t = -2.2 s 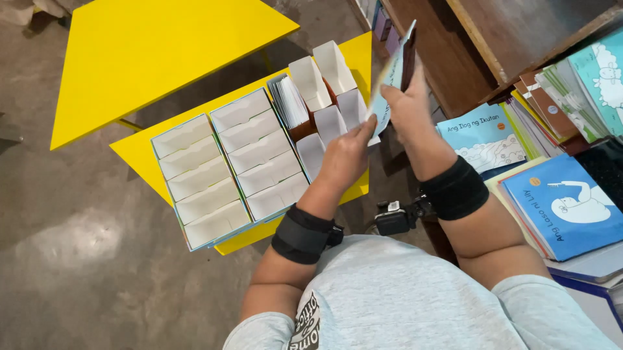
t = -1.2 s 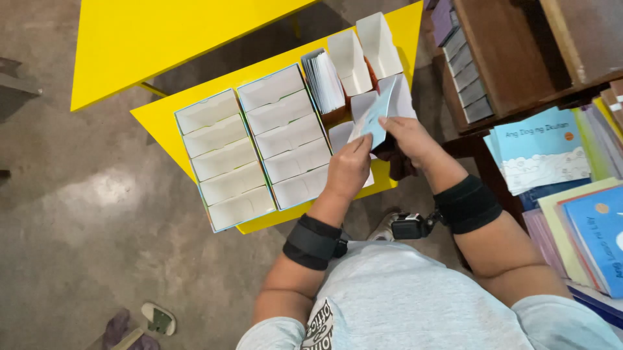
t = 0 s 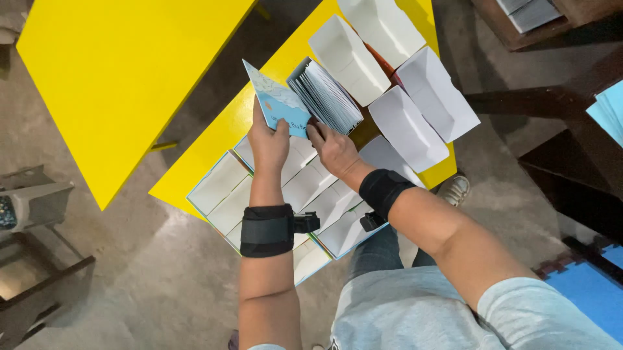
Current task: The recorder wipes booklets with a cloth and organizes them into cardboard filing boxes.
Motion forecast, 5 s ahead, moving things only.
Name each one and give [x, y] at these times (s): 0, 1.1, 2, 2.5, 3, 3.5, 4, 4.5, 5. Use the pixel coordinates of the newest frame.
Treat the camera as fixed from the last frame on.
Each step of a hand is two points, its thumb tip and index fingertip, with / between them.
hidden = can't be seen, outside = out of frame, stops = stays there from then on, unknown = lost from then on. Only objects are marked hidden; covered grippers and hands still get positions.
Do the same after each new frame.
light blue Ang Ilog ng Ikutan booklet: [278, 102] [296, 90] [335, 54] [314, 65] [335, 59] [326, 87] [314, 87] hidden hidden
dark brown cloth: [314, 126] hidden hidden [343, 92] hidden hidden hidden [384, 131] [588, 156]
left hand: [280, 121]/[258, 92] [305, 99]/[284, 85] [317, 79]/[326, 82] [294, 62]/[310, 71] [298, 54]/[305, 62] [301, 65]/[315, 68] [304, 84]/[296, 77] [326, 102]/[323, 96] [546, 93]/[513, 89]
right hand: [316, 138]/[311, 125] [343, 124]/[339, 115] [363, 101]/[361, 79] [346, 106]/[343, 89] [360, 107]/[359, 88] [360, 130]/[357, 119] [332, 124]/[333, 115] [381, 141]/[389, 126] [588, 167]/[608, 151]

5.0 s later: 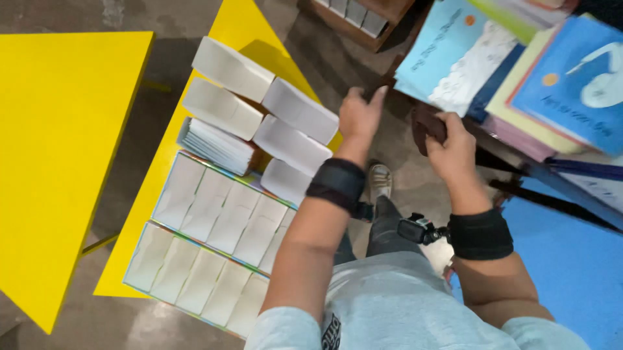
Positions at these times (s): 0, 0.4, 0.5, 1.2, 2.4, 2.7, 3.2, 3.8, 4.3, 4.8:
light blue Ang Ilog ng Ikutan booklet: [455, 56] [438, 55] [421, 58] [390, 116] [398, 75] [359, 123] [346, 91] [328, 126] [330, 83] [370, 158]
dark brown cloth: [426, 126] [495, 147] [493, 150] [444, 72] [397, 163] [473, 98] [371, 173] [373, 140] [375, 122] [399, 102]
left hand: [383, 90]/[363, 93] [401, 78]/[381, 68] [385, 75]/[373, 71] [350, 160]/[346, 136] [365, 161]/[360, 129] [322, 162]/[306, 140] [328, 184]/[323, 161] [321, 196]/[316, 173] [391, 180]/[362, 139] [339, 206]/[327, 184]
right hand: [431, 135]/[436, 118] [509, 160]/[512, 141] [506, 155]/[508, 136] [408, 141]/[436, 58] [398, 183]/[380, 165] [431, 129]/[443, 96] [367, 247]/[335, 194] [385, 209]/[362, 127] [372, 142]/[371, 105] [362, 132]/[388, 99]

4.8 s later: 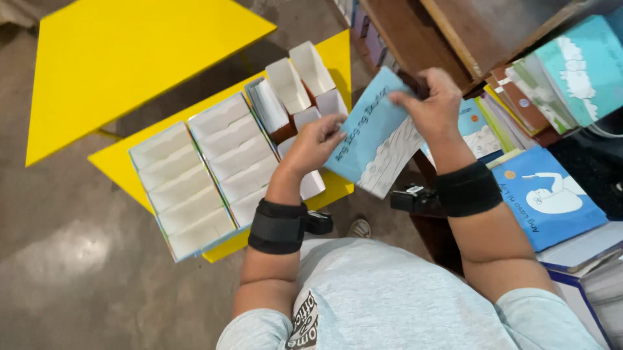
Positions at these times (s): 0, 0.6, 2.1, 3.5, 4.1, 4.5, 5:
light blue Ang Ilog ng Ikutan booklet: [382, 132] [295, 126] [269, 91] [277, 98] [285, 97] [306, 88] [286, 113]
dark brown cloth: [421, 87] [311, 164] [279, 138] [289, 134] [289, 134] [303, 130] [296, 143]
left hand: [348, 140]/[349, 124] [295, 138]/[285, 133] [259, 87]/[254, 67] [270, 87]/[263, 73] [271, 102]/[279, 113] [278, 87]/[276, 98] [271, 93]/[285, 102]
right hand: [391, 96]/[416, 83] [309, 166]/[316, 163] [278, 139]/[284, 116] [291, 134]/[294, 117] [294, 133]/[296, 116] [308, 122]/[312, 116] [300, 139]/[300, 127]

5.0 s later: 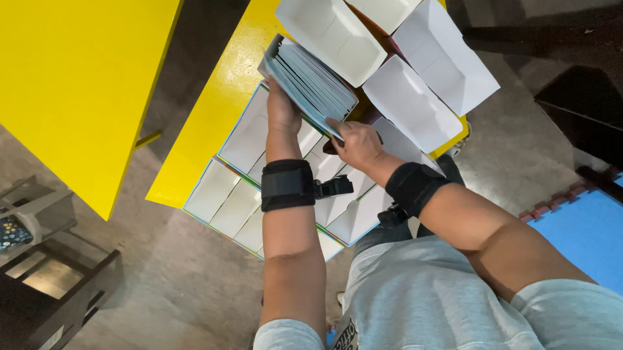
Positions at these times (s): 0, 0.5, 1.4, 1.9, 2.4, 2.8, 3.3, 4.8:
light blue Ang Ilog ng Ikutan booklet: [300, 97] [305, 94] [307, 91] [300, 97] [271, 110] [279, 114] [296, 102] hidden
dark brown cloth: [332, 147] [344, 143] [405, 149] [420, 151] [388, 131] [389, 134] [390, 138] outside
left hand: [266, 73]/[290, 67] [259, 69]/[274, 68] [307, 84]/[296, 70] [297, 97]/[282, 85] [264, 127]/[250, 113] [266, 131]/[250, 116] [294, 115]/[282, 102] outside/[576, 41]
right hand: [334, 137]/[329, 119] [344, 132]/[344, 117] [361, 150]/[350, 124] [359, 145]/[361, 131] [350, 146]/[332, 136] [347, 142]/[331, 125] [346, 143]/[338, 123] outside

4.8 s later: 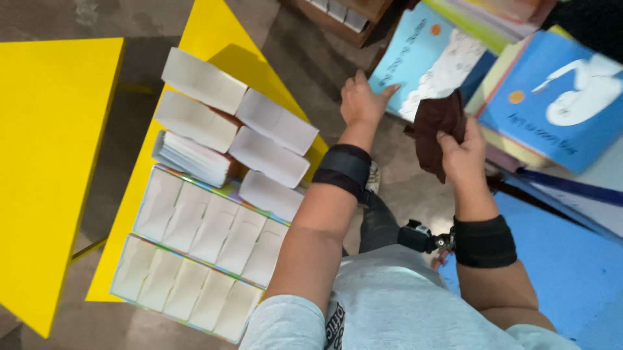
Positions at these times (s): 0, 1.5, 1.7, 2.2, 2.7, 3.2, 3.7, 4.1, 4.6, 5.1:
light blue Ang Ilog ng Ikutan booklet: [428, 60] [357, 93] [325, 139] [308, 163] [347, 126] [318, 135] [351, 143] [311, 202] [237, 203] [169, 165]
dark brown cloth: [437, 128] [348, 175] [362, 114] [387, 156] [403, 83] [345, 138] [346, 158] [319, 134] [276, 215] [258, 177]
left hand: [397, 83]/[359, 67] [303, 168]/[293, 140] [295, 177]/[286, 151] [267, 171]/[232, 155] [328, 190]/[325, 166] [326, 191]/[323, 169] [333, 196]/[334, 179] [286, 235]/[286, 216] [217, 191]/[215, 185] [183, 144]/[189, 137]
right hand: [441, 133]/[446, 116] [328, 225]/[304, 151] [341, 173]/[336, 79] [370, 171]/[362, 150] [397, 96]/[408, 63] [340, 193]/[335, 81] [310, 194]/[285, 135] [330, 131]/[313, 113] [278, 224]/[279, 214] [218, 187]/[207, 176]

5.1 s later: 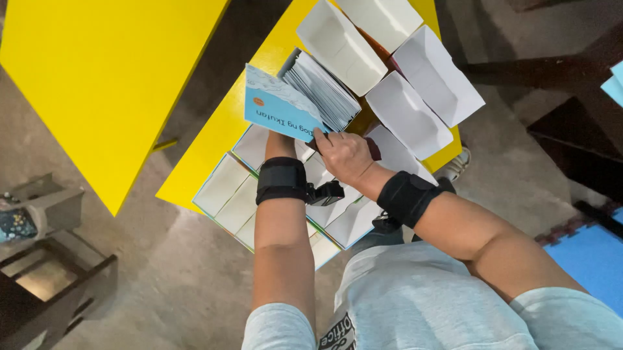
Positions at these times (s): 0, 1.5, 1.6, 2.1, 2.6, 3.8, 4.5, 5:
light blue Ang Ilog ng Ikutan booklet: [282, 105] [307, 59] [310, 51] [319, 48] [321, 55] [329, 66] [316, 73] [319, 85]
dark brown cloth: [371, 149] [341, 110] [347, 104] [353, 106] [354, 106] [361, 97] [356, 111] [391, 134]
left hand: [281, 81]/[286, 75] [296, 57]/[298, 60] [292, 59]/[297, 61] [284, 60]/[285, 59] [298, 51]/[298, 55] [315, 77]/[314, 88] [303, 72]/[318, 82] [300, 75]/[318, 78]
right hand: [322, 145]/[317, 130] [337, 108]/[338, 91] [344, 101]/[344, 86] [350, 103]/[350, 89] [350, 104]/[351, 90] [363, 104]/[361, 85] [352, 108]/[353, 97] [348, 123]/[347, 120]

